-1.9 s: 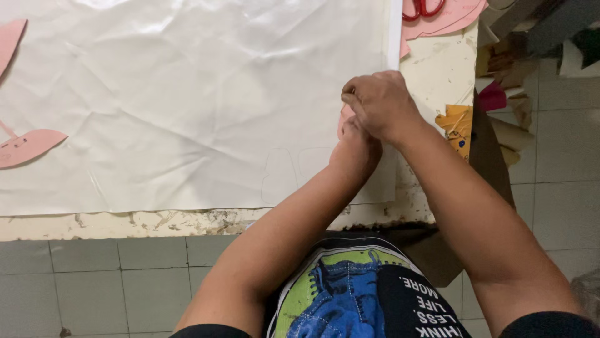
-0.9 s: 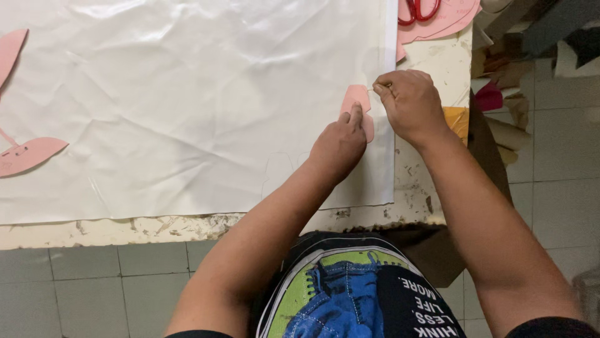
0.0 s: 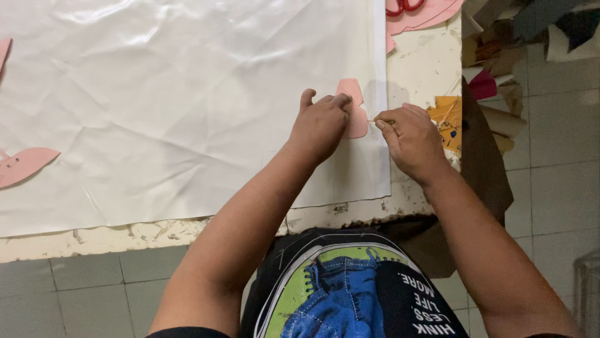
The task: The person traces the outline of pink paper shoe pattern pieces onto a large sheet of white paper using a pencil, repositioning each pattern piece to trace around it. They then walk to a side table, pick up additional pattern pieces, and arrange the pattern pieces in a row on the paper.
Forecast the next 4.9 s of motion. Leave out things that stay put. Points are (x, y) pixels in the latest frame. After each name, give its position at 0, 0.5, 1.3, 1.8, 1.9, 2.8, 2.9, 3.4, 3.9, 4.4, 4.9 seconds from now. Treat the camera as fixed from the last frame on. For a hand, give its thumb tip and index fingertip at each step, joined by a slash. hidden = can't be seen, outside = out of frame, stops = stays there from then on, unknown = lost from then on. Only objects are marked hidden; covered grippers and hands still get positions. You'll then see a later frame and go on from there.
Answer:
small pink notched pattern piece: (351, 109) (351, 109) (351, 109) (337, 90) (326, 100) (323, 97) (322, 97) (320, 97) (322, 96) stops
thin gold tracing pen: (382, 121) (360, 139) (386, 111) (372, 99) hidden hidden hidden hidden hidden hidden hidden
left hand: (335, 120)/(340, 122) (337, 119)/(342, 124) (343, 123)/(347, 92) (295, 108)/(297, 85) (301, 112)/(301, 87) (315, 124)/(309, 92) (315, 124)/(309, 92) (314, 126)/(306, 93) (315, 124)/(311, 94) (315, 123)/(314, 96) (319, 129)/(322, 97)
right hand: (377, 123)/(381, 120) (355, 141)/(357, 137) (372, 113)/(376, 102) (357, 92)/(351, 82) (349, 101)/(339, 90) (356, 112)/(343, 90) (357, 112)/(344, 89) (355, 114)/(339, 93) (356, 112)/(341, 92) stops

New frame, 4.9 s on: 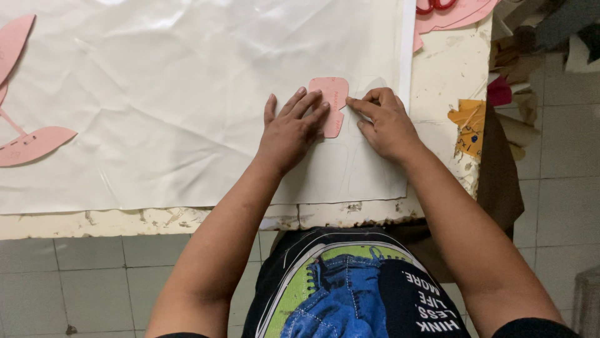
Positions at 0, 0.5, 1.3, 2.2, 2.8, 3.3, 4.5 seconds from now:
small pink notched pattern piece: (328, 106) (330, 108) (330, 103) (331, 113) (332, 114) (330, 115) (339, 97)
left hand: (320, 138)/(326, 106) (317, 131)/(324, 110) (351, 136)/(346, 118) (323, 141)/(331, 119) (325, 143)/(331, 121) (319, 140)/(329, 119) (353, 135)/(349, 117)
right hand: (362, 124)/(349, 102) (362, 127)/(350, 104) (339, 74)/(338, 72) (353, 107)/(351, 87) (354, 108)/(353, 89) (354, 109)/(353, 90) (317, 82)/(320, 83)

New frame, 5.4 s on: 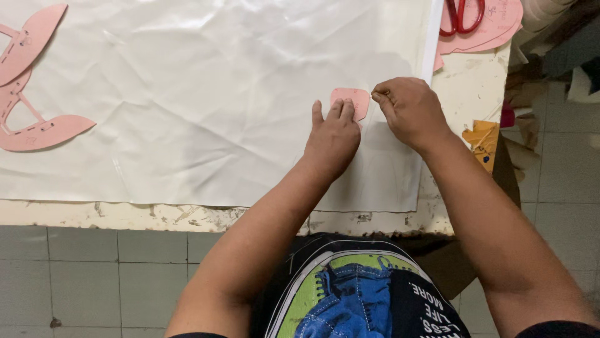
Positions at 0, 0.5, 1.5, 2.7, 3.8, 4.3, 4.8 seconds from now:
small pink notched pattern piece: (349, 112) (349, 112) (349, 112) (382, 105) (336, 114) (335, 118) (333, 119)
thin gold tracing pen: (381, 92) (375, 116) (361, 141) hidden hidden hidden hidden
left hand: (352, 130)/(349, 118) (341, 126)/(350, 112) (343, 122)/(355, 125) (368, 142)/(366, 102) (316, 146)/(322, 118) (313, 147)/(322, 121) (311, 148)/(320, 122)
right hand: (375, 95)/(376, 94) (370, 117)/(373, 115) (357, 145)/(360, 141) (383, 113)/(399, 83) (360, 147)/(357, 131) (359, 152)/(357, 139) (356, 153)/(355, 141)

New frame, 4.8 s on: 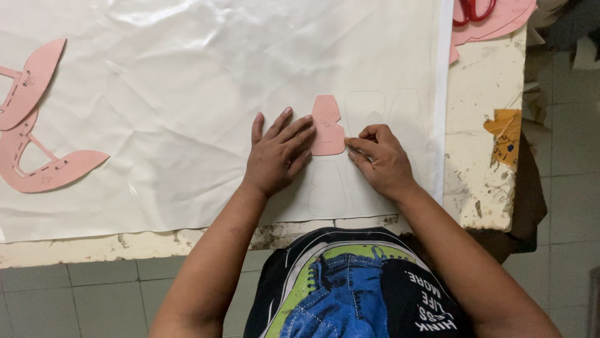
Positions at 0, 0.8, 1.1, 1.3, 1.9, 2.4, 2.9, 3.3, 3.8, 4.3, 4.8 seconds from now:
small pink notched pattern piece: (326, 125) (326, 127) (328, 127) (315, 136) stops
thin gold tracing pen: hidden hidden hidden hidden hidden (306, 119) (326, 103) (344, 128) (347, 139) (343, 173) (314, 184)
left hand: (307, 153)/(314, 128) (307, 154)/(316, 134) (309, 154)/(318, 134) (310, 151)/(316, 135) (331, 164)/(326, 145) (326, 169)/(325, 154) (322, 158)/(321, 136) (319, 163)/(318, 152) (309, 155)/(311, 151) (307, 143)/(309, 143) (304, 151)/(306, 142)
right hand: (350, 155)/(348, 143) (350, 158)/(347, 144) (352, 158)/(348, 146) (351, 160)/(347, 146) (317, 124)/(320, 123) (302, 127)/(305, 126) (320, 106)/(323, 106) (338, 130)/(341, 129) (341, 143)/(344, 140) (337, 173)/(340, 171) (309, 185)/(308, 176)

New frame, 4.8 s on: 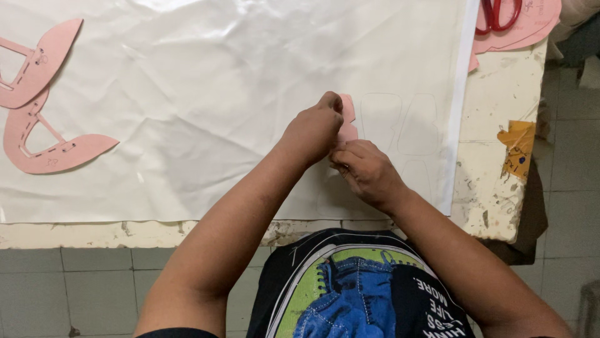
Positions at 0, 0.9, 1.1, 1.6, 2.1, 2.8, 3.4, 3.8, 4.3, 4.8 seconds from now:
small pink notched pattern piece: (344, 124) (344, 124) (344, 124) (339, 121) (287, 111) stops
thin gold tracing pen: (339, 167) (328, 144) (329, 144) (430, 107) (382, 137) (370, 154) (370, 157) (425, 113) (418, 110) (476, 113)
left hand: (328, 136)/(331, 127) (357, 162)/(360, 141) (357, 161)/(359, 141) (332, 151)/(328, 127) (292, 144)/(279, 118) (289, 148)/(277, 121) (288, 149)/(276, 122) (290, 149)/(277, 122) (289, 149)/(276, 122) (293, 148)/(281, 120)
right hand: (334, 168)/(334, 158) (326, 149)/(327, 149) (327, 147)/(326, 146) (424, 112)/(413, 109) (372, 138)/(366, 132) (356, 158)/(357, 155) (357, 161)/(357, 158) (407, 111)/(411, 107) (403, 107)/(405, 104) (457, 107)/(466, 106)

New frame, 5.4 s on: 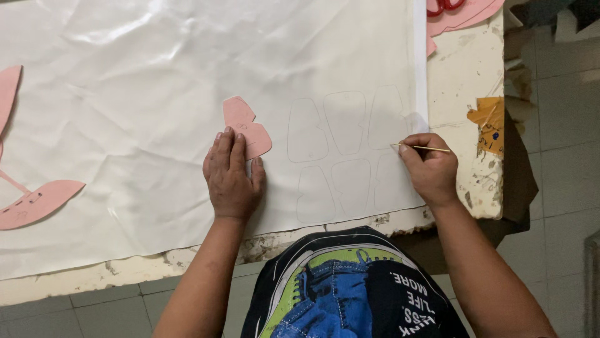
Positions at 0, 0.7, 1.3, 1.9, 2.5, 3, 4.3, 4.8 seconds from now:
thin gold tracing pen: (422, 147) (430, 178) (422, 208) (392, 182) (376, 166) (377, 199) (384, 196) (389, 180)
right hand: (403, 147)/(407, 142) (408, 178)/(412, 175) (403, 205)/(406, 203) (375, 182)/(377, 177) (363, 165)/(364, 161) (361, 202)/(362, 199) (373, 191)/(358, 196) (376, 188)/(389, 156)

